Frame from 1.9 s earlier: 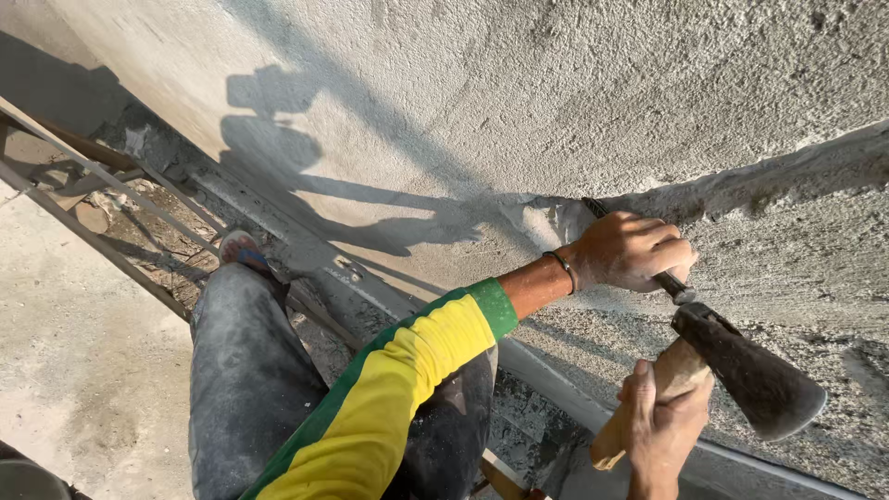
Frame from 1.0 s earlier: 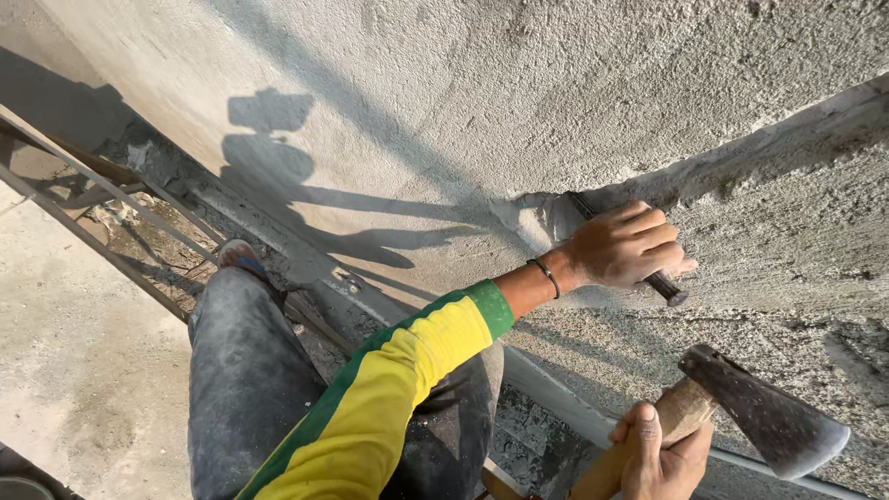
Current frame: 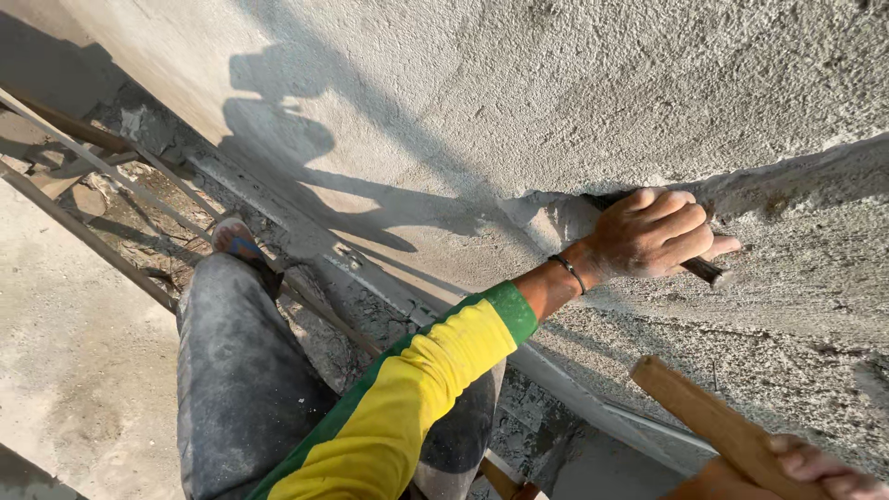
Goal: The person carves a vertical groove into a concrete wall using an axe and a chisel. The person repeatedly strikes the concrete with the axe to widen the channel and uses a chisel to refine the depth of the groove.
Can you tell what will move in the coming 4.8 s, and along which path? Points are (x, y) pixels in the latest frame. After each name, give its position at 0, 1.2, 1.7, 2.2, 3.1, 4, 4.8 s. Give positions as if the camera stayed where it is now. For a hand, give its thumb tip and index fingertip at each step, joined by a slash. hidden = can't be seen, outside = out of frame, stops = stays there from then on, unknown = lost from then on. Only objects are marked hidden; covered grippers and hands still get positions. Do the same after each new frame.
axe with wooden handle: (743, 444) (772, 464) (708, 338) (805, 426) (642, 417) (696, 319) (606, 412)
steel rod chisel: (656, 237) (627, 248) (650, 253) (641, 269) (597, 242) (634, 228) (532, 266)
left hand: (736, 247)/(691, 239) (695, 266)/(651, 250) (699, 255)/(647, 247) (694, 249)/(643, 246) (657, 275)/(618, 266) (700, 239)/(651, 226) (564, 326)/(538, 308)
right hand: (638, 388)/(671, 367) (697, 384)/(716, 371) (693, 365)/(711, 374) outside/(682, 499) (606, 424)/(614, 425) (709, 375)/(732, 361) (582, 419)/(589, 424)

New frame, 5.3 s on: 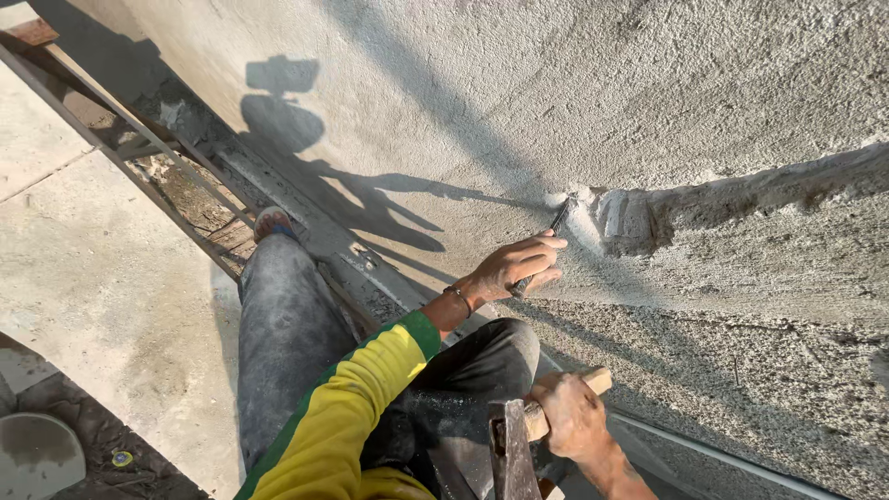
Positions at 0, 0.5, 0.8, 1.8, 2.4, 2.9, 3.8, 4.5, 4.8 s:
axe with wooden handle: (532, 419) (548, 320) (550, 309) (482, 415) (497, 368) (531, 342) (518, 321) (576, 259) (571, 261)
steel rod chisel: (543, 243) (553, 229) (550, 223) (513, 228) (235, 356) (184, 310) (186, 295) (178, 295) (172, 306)
left hand: (559, 274)/(553, 266) (565, 269)/(552, 260) (566, 266)/(551, 257) (505, 250)/(497, 240) (237, 311)/(257, 295) (199, 333)/(165, 290) (197, 333)/(158, 300) (186, 333)/(143, 300) (187, 335)/(140, 304)
right hand: (549, 391)/(546, 370) (556, 347)/(555, 334) (554, 330)/(559, 316) (474, 425)/(493, 417) (470, 396)/(479, 381) (502, 352)/(519, 333) (542, 284)/(551, 279) (569, 274)/(594, 281) (566, 285)/(577, 280)

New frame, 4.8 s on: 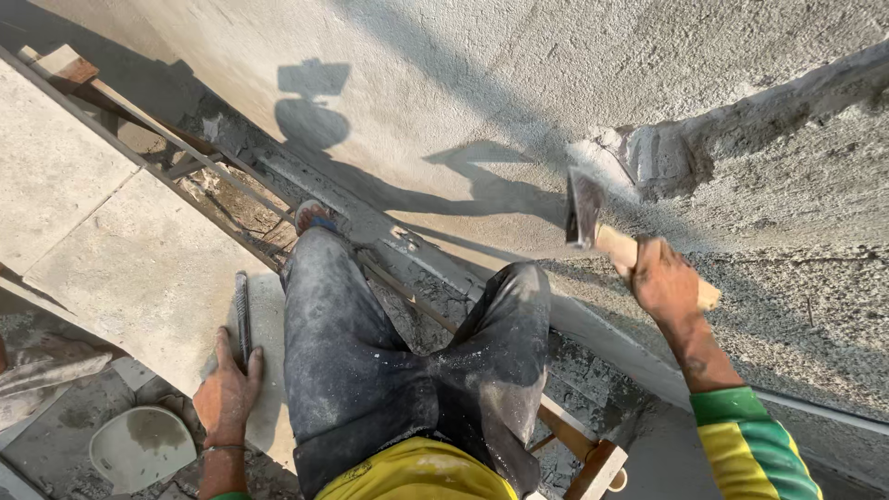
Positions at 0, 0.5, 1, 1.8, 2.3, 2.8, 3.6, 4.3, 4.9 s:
axe with wooden handle: (617, 246) (559, 336) (578, 324) (569, 311) (540, 330) (634, 328) (765, 324) (686, 248) (736, 283)
steel rod chisel: (243, 325) (243, 337) (243, 343) (242, 330) (244, 350) stops
left hand: (259, 351)/(218, 327) (264, 363)/(225, 339) (254, 365)/(220, 347) (243, 360)/(211, 340) (218, 360)/(200, 349) (234, 342)/(228, 341) (149, 397)/(158, 399) (159, 387)/(167, 389) (205, 370)/(210, 367)
right hand: (613, 271)/(625, 265) (595, 302)/(592, 286) (610, 285)/(614, 275) (587, 303)/(617, 293) (536, 349)/(566, 341) (630, 361)/(652, 349) (713, 277)/(743, 274) (665, 263)/(683, 268) (707, 310)/(733, 314)

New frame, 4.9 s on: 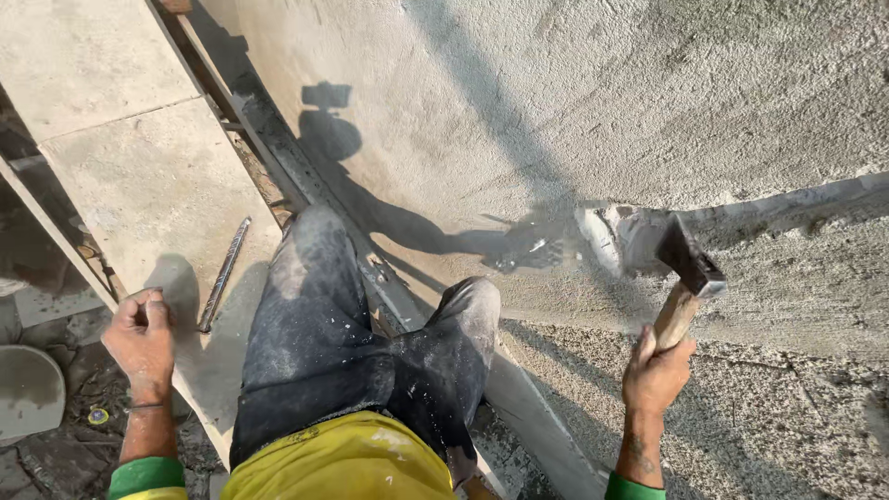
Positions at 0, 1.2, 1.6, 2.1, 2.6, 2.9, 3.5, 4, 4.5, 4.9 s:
axe with wooden handle: (676, 314) (653, 344) (490, 410) (493, 424) (557, 341) (593, 360) (637, 277) (659, 269) (657, 279) (622, 299)
left hand: (162, 290)/(167, 289) (410, 290)/(415, 274) (540, 276)/(550, 241) (585, 243)/(588, 227) (393, 287)/(392, 277) (380, 280)/(379, 268) (392, 276)/(391, 261) stops
right hand: (648, 333)/(668, 341) (617, 338)/(638, 336) (480, 407)/(497, 404) (481, 419)/(498, 420) (540, 359)/(559, 343) (593, 322)/(618, 306) (627, 281)/(639, 280) (641, 281)/(660, 282) (656, 290)/(672, 292) (623, 278)/(635, 281)

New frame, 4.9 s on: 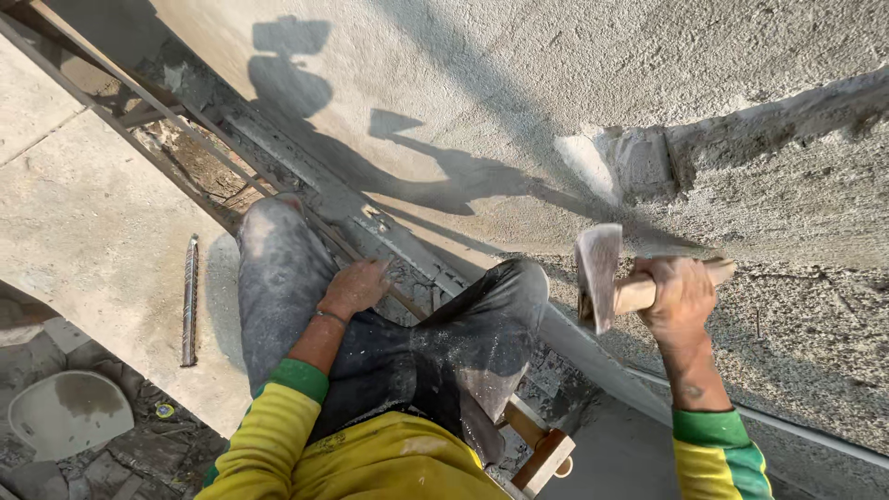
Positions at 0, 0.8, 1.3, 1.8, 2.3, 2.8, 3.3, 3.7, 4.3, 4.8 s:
axe with wooden handle: (633, 293) (534, 325) (462, 345) (507, 335) (581, 331) (576, 309) (610, 222) (613, 223) (606, 313) (566, 299)
left hand: (387, 281)/(386, 261) (389, 286)/(389, 267) (398, 284)/(403, 265) (410, 297)/(417, 278) (508, 327)/(512, 301) (535, 305)/(539, 286) (533, 305)/(535, 292) (531, 279)/(524, 269) (525, 305)/(521, 289) (512, 313)/(507, 290)
right hand: (633, 269)/(647, 272) (545, 338)/(564, 331) (474, 366)/(486, 360) (482, 347)/(509, 352) (548, 303)/(583, 310) (564, 272)/(590, 277) (577, 229)/(585, 230) (576, 228)/(585, 230) (568, 258)/(578, 262) (546, 279)/(577, 282)

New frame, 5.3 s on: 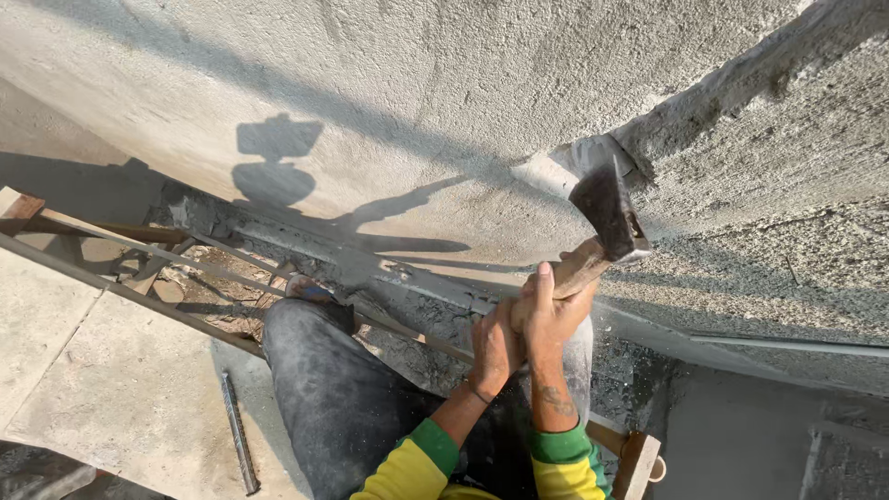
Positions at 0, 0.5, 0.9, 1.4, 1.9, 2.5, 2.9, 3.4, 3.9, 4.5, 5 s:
axe with wooden handle: (581, 267) (601, 265) (573, 249) (580, 258) (606, 248) (537, 187) (532, 191) (614, 281) (571, 227) (504, 342) (493, 351)
left hand: (531, 308)/(516, 295) (530, 303)/(519, 285) (527, 296)/(515, 281) (527, 297)/(512, 275) (525, 296)/(510, 272) (510, 306)/(505, 303) (507, 310)/(502, 305) (504, 381)/(501, 327) (359, 368)/(346, 339) (352, 347)/(344, 330) (341, 324)/(338, 307)
right hand: (547, 259)/(569, 252) (559, 259)/(582, 252) (544, 248)/(562, 244) (547, 244)/(555, 246) (536, 241)/(549, 238) (513, 229)/(527, 226) (502, 221)/(511, 214) (585, 303)/(599, 291) (559, 251)/(578, 247) (538, 359)/(535, 338) (523, 370)/(523, 345)

